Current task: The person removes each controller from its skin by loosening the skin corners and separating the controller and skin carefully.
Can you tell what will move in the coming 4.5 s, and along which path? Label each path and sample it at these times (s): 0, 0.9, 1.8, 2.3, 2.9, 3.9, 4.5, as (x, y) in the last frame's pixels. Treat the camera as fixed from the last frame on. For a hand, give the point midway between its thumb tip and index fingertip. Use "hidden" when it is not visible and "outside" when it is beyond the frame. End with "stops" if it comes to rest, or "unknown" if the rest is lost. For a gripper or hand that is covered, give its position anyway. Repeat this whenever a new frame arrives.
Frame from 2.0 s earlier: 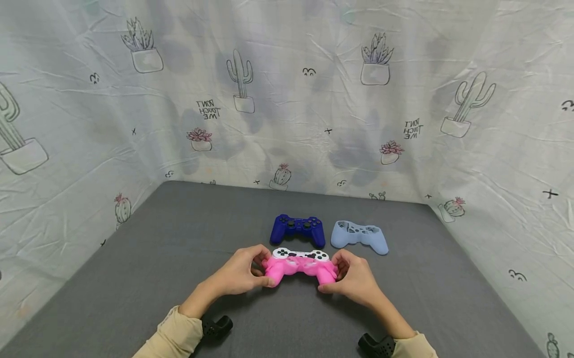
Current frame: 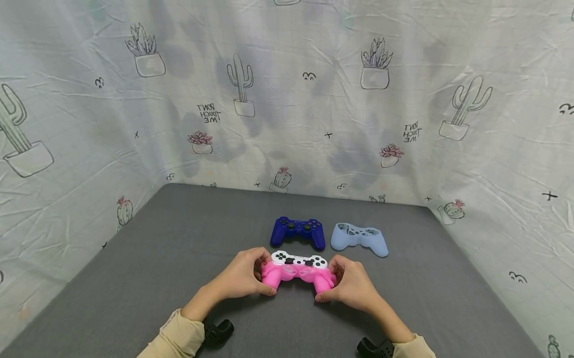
left hand: (269, 282) (268, 283) (266, 281) (265, 284) (266, 289) (265, 293) (264, 288)

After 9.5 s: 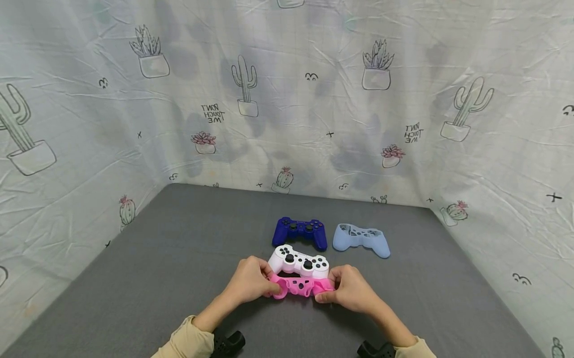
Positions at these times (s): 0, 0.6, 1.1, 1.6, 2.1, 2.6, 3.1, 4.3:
pink silicone controller skin: (299, 286) (299, 287) (299, 289) (300, 290) (304, 290) (309, 282) (307, 278) (306, 275)
left hand: (274, 290) (275, 291) (275, 292) (274, 290) (281, 292) (288, 285) (287, 280) (286, 269)
right hand: (322, 299) (322, 297) (322, 299) (321, 300) (323, 295) (324, 283) (324, 277) (320, 275)

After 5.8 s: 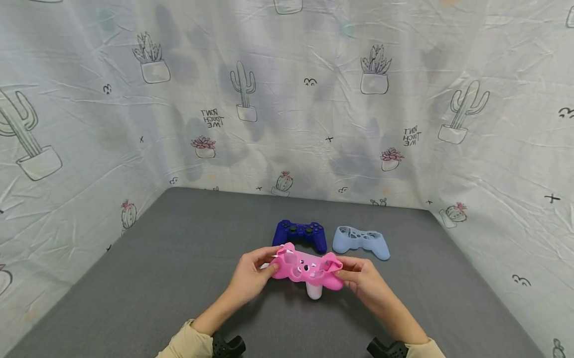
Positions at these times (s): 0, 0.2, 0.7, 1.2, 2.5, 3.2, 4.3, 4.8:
pink silicone controller skin: (306, 267) (306, 268) (307, 268) (304, 263) (304, 260) (308, 258) (334, 247) (348, 241)
left hand: (279, 259) (280, 258) (279, 257) (276, 257) (276, 256) (278, 253) (303, 246) (318, 242)
right hand: (328, 268) (330, 270) (328, 272) (324, 267) (331, 265) (332, 261) (360, 247) (375, 240)

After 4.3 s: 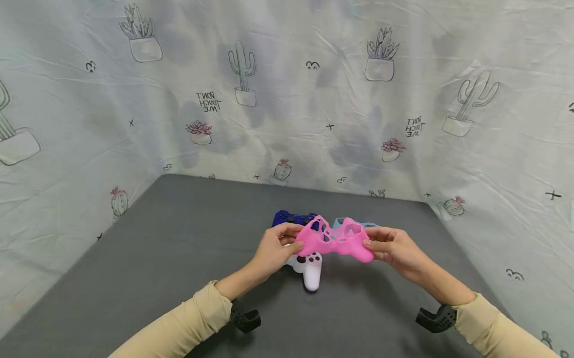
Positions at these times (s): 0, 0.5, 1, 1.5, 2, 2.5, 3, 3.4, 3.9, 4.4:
pink silicone controller skin: (334, 240) (349, 234) (361, 238) (368, 248) (375, 257) (371, 262) stops
left hand: (302, 239) (317, 234) (331, 241) (342, 253) (348, 264) (344, 267) (343, 265) (342, 262) (339, 259) (296, 241)
right hand: (359, 240) (375, 233) (389, 238) (396, 250) (402, 258) (398, 264) (396, 264) (395, 263) (401, 255) (380, 245)

